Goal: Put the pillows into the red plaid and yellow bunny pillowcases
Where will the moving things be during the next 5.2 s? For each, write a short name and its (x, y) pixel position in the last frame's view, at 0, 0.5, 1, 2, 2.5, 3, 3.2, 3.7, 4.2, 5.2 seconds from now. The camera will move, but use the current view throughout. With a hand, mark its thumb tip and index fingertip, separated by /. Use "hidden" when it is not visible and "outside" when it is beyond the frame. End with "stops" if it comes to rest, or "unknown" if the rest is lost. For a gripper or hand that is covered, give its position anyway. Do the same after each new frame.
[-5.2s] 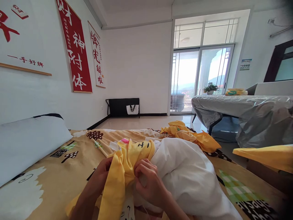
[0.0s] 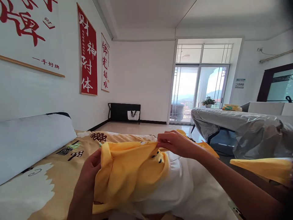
yellow bunny pillowcase: (130, 171) (121, 171) (119, 170) (119, 174) (122, 177) (121, 179) (119, 173) (128, 175) (130, 178) (123, 175)
left hand: (116, 160)/(112, 148) (117, 161)/(116, 157) (94, 160)/(104, 155) (110, 158)/(105, 164) (109, 157)/(107, 168) unknown
right hand: (154, 143)/(163, 147) (125, 156)/(126, 157) (124, 147)/(125, 150) (133, 157)/(135, 156) (118, 155)/(127, 159) (120, 161)/(134, 162) (123, 149)/(134, 154) (121, 148)/(132, 155) (113, 157)/(118, 160) (124, 148)/(133, 156)

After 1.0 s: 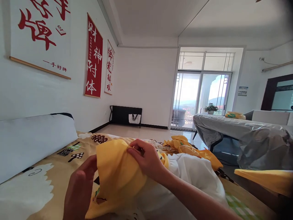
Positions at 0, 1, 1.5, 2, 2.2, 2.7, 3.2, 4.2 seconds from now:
yellow bunny pillowcase: (123, 172) (122, 177) (125, 180) (124, 182) (122, 176) (132, 178) (133, 182) (126, 178)
left hand: (99, 161)/(107, 157) (114, 160)/(109, 166) (113, 159)/(110, 170) unknown
right hand: (127, 149)/(129, 153) (136, 160)/(138, 160) (122, 158)/(130, 162) (124, 164)/(137, 166) (127, 152)/(138, 157) (125, 151)/(135, 158) (117, 159)/(122, 163) (128, 151)/(136, 159)

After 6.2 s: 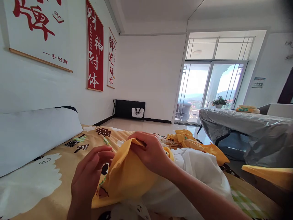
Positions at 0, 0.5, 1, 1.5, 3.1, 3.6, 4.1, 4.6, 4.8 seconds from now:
yellow bunny pillowcase: (128, 176) (134, 168) (128, 163) (128, 164) (117, 176) (118, 178) (120, 183) (116, 179) (119, 180)
left hand: (103, 151)/(110, 149) (131, 160)/(129, 157) (126, 156)/(122, 160) (124, 155)/(117, 158) (93, 152)/(97, 158) (108, 155)/(113, 150) (115, 155)/(113, 151) (111, 155)/(108, 153) (110, 153)/(109, 152)
right hand: (128, 143)/(130, 148) (129, 134)/(128, 139) (134, 129)/(134, 132) (126, 126)/(130, 131) (110, 149)/(122, 153) (118, 143)/(121, 149) (116, 152)/(117, 158) (121, 154)/(123, 162) (123, 153)/(124, 158)

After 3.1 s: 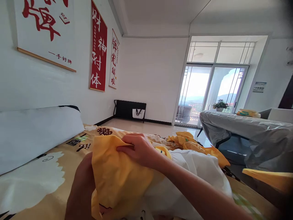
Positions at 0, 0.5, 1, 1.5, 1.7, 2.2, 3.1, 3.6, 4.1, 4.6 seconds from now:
yellow bunny pillowcase: (123, 174) (125, 175) (126, 181) (123, 177) (125, 177) (131, 178) (128, 174) (128, 175) (138, 178) (134, 170)
left hand: (100, 150)/(103, 157) (116, 153)/(119, 149) (121, 154)/(119, 150) (119, 153)/(115, 152) (117, 152)/(115, 150) (126, 156)/(124, 155) (121, 156)/(119, 163) (117, 152)/(114, 155) (107, 162)/(105, 164) (105, 138)/(101, 141)
right hand: (117, 148)/(128, 152) (124, 142)/(127, 148) (122, 151)/(123, 157) (128, 153)/(129, 161) (129, 152)/(129, 157) (128, 157)/(124, 160) (128, 154)/(127, 157) (136, 149)/(136, 153) (149, 149)/(143, 137) (161, 139)/(166, 141)

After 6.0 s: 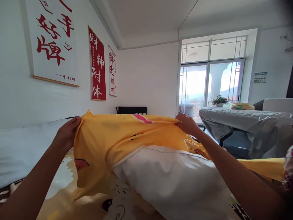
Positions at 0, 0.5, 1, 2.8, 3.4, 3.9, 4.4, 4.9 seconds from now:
yellow bunny pillowcase: (112, 139) (109, 136) (99, 151) (120, 150) (119, 176) (117, 175) (111, 184) (100, 183)
white pillow: (172, 182) (166, 182) (160, 181) hidden (167, 176) (163, 160) (155, 178) (162, 182)
left hand: (85, 118)/(82, 124) (78, 117)/(76, 118) (91, 126)/(89, 129) (141, 160)/(144, 158) (110, 161)/(107, 160) (103, 156)/(100, 159) (100, 165)/(100, 163) (125, 170)/(124, 177)
right hand: (173, 121)/(173, 124) (174, 123)/(168, 123) (167, 172)/(156, 142) unknown

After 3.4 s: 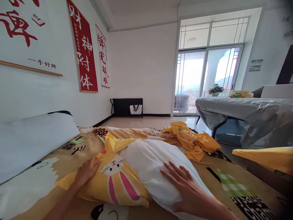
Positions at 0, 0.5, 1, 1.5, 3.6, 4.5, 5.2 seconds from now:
yellow bunny pillowcase: (112, 176) (108, 177) (102, 189) (87, 190) (100, 191) (83, 184) (95, 167)
white pillow: (165, 172) (160, 157) (151, 178) (159, 179) (148, 165) (153, 178) (159, 182)
left hand: (100, 161)/(97, 159) (90, 157)/(88, 160) (86, 168)/(88, 166) (117, 171)/(117, 178) (127, 178)/(130, 174) (121, 178)/(115, 188) (129, 151)/(129, 151)
right hand: (174, 208)/(161, 171) (173, 154)/(160, 148) (159, 180)/(151, 168) (123, 173)/(123, 167) (128, 185)/(127, 181) (132, 157)/(138, 150) (120, 192)/(118, 170)

